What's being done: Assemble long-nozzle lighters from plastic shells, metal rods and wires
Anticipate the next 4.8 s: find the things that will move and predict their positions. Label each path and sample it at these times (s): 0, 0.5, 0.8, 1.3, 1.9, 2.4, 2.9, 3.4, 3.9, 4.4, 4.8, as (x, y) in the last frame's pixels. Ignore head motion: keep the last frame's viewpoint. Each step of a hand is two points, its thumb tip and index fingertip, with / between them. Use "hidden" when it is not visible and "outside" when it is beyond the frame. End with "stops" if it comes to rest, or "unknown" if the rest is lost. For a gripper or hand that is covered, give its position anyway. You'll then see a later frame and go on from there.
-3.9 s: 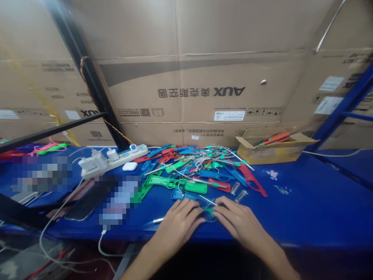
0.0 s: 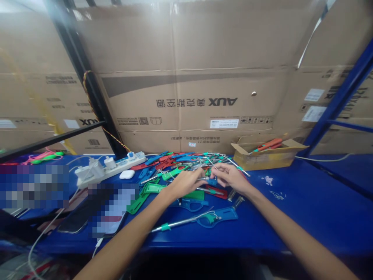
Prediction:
blue lighter body with metal nozzle and green trigger: (209, 219) (209, 219) (209, 219) (209, 219) (209, 219) (209, 219) (209, 219) (209, 219) (212, 218) (202, 222) (198, 221)
thin metal rod tool: (212, 164) (211, 167) (210, 168) (210, 170) hidden hidden hidden hidden hidden (234, 235) (220, 239)
small clear gas tank: (205, 179) (205, 175) (205, 175) (204, 175) (207, 178) hidden hidden hidden (223, 216) (214, 225) (206, 226)
wired metal nozzle with green fitting: (198, 180) (199, 176) (199, 175) (199, 175) (202, 178) (210, 172) (210, 172) (208, 170) hidden hidden hidden
left hand: (206, 183)/(203, 178) (206, 178)/(204, 175) (206, 178)/(204, 175) (206, 178)/(203, 175) (207, 180)/(204, 176) (206, 173)/(204, 174) (208, 174)/(209, 177) (208, 175)/(208, 163) (213, 234)/(213, 215) (199, 230)/(202, 216) (199, 232)/(200, 217)
right hand: (212, 169)/(213, 176) (210, 173)/(211, 175) (210, 174)/(210, 177) (210, 175)/(209, 178) (212, 176)/(210, 180) (219, 163)/(218, 164) (214, 168)/(206, 170) (214, 171)/(208, 169) (235, 219)/(226, 215) (222, 226)/(211, 220) (213, 230)/(202, 220)

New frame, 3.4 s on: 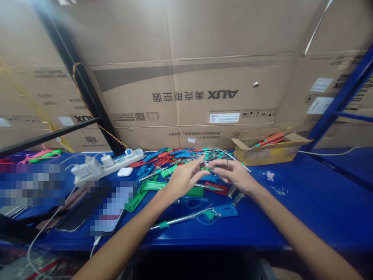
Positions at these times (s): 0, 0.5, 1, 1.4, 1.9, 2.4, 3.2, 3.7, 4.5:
blue lighter body with metal nozzle and green trigger: (209, 215) (212, 215) (201, 220) (197, 219) (196, 221) stops
thin metal rod tool: hidden hidden (234, 233) (219, 236) (217, 239) (217, 242) (221, 236) (220, 238) (220, 242)
small clear gas tank: hidden (223, 214) (213, 223) (205, 223) (205, 225) (206, 224) (209, 222) stops
left hand: (207, 172)/(207, 159) (213, 231)/(213, 212) (198, 228)/(201, 213) (198, 229)/(199, 214) (197, 233)/(188, 219) (191, 230)/(188, 222) (195, 214)/(197, 208) (197, 212)/(195, 212) (190, 212)/(195, 219)
right hand: (213, 168)/(207, 165) (234, 217)/(225, 213) (221, 223)/(210, 218) (212, 227)/(201, 217) (213, 228)/(200, 222) (214, 231)/(202, 219) (216, 226)/(205, 220) (216, 229)/(205, 223) (215, 231)/(205, 223)

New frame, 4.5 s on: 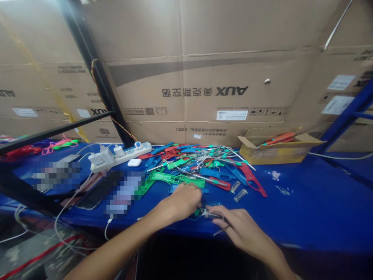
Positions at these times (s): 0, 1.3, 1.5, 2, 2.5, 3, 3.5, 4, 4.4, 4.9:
blue lighter body with metal nozzle and green trigger: (198, 212) (200, 215) (201, 215) (201, 215) (202, 214) (204, 213) stops
thin metal rod tool: (221, 231) (225, 230) (226, 230) (226, 231) (226, 231) (226, 232) (226, 232) (230, 229) (228, 232) (231, 230)
left hand: (193, 202)/(198, 209) (201, 210)/(205, 211) (201, 210)/(205, 211) (199, 210)/(204, 211) (200, 211)/(204, 213) (202, 213)/(205, 215) (203, 216)/(207, 217) (201, 212)/(206, 213) (202, 214)/(206, 215) (203, 215)/(208, 214)

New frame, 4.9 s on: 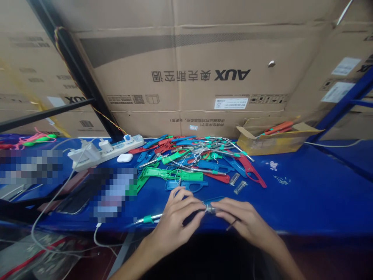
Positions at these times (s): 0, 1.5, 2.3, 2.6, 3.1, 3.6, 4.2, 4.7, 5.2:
blue lighter body with metal nozzle and green trigger: (206, 208) (199, 210) stops
thin metal rod tool: (232, 225) (215, 202) (219, 204) (219, 205) (215, 209) (214, 210) (220, 222) (216, 221) (213, 222)
left hand: (203, 212)/(208, 210) (191, 207)/(196, 205) (200, 221)/(197, 206) stops
right hand: (220, 216)/(208, 207) (218, 203)/(210, 201) (219, 209)/(211, 206) (217, 208)/(210, 207) (216, 210)/(205, 206) (217, 206)/(202, 203) (221, 207)/(202, 207) (213, 210)/(204, 204) (207, 211)/(199, 205)

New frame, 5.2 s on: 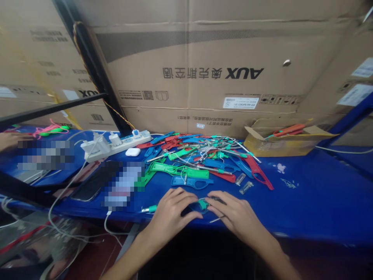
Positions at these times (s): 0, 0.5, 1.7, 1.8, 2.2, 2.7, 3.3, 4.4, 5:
blue lighter body with metal nozzle and green trigger: (202, 205) (204, 203) (206, 199) (206, 198) (207, 198) (208, 198) (199, 202) (205, 201) (205, 200)
thin metal rod tool: (217, 219) (216, 215) (216, 211) (216, 211) (220, 207) (229, 209) (247, 212) hidden hidden
blue plastic shell cover: (214, 164) (214, 164) (214, 164) (214, 164) (214, 164) (216, 163) (214, 197) stops
left hand: (205, 217)/(200, 203) (199, 211)/(196, 203) (196, 203)/(201, 195) (197, 203)/(201, 195) (197, 204)/(200, 194) (195, 202)/(199, 191) (190, 202)/(194, 182) (196, 200)/(199, 191) (195, 198)/(198, 192)
right hand: (212, 208)/(204, 202) (210, 206)/(208, 201) (214, 196)/(211, 195) (214, 195)/(211, 196) (219, 192)/(214, 192) (213, 165)/(212, 161) (212, 209)/(216, 188) (224, 200)/(221, 189) (224, 202)/(223, 193)

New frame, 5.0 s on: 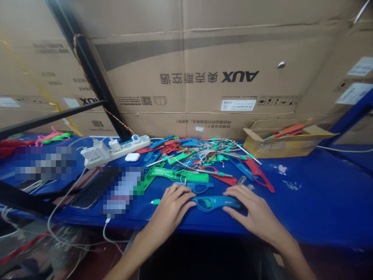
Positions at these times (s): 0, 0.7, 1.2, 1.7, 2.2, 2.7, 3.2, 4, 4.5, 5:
left hand: (195, 203)/(198, 196) (193, 201)/(196, 198) (198, 211)/(196, 200) (197, 209)/(197, 198) (198, 210)/(197, 199) (198, 209)/(198, 196) (198, 208)/(197, 197) (200, 214)/(197, 197) stops
right hand: (225, 206)/(224, 197) (224, 206)/(219, 197) (222, 208)/(217, 197) (223, 206)/(219, 196) (224, 207)/(219, 196) (224, 204)/(221, 197) (222, 208)/(219, 197) (221, 208)/(218, 198) (219, 206)/(214, 196) (220, 206)/(213, 198)

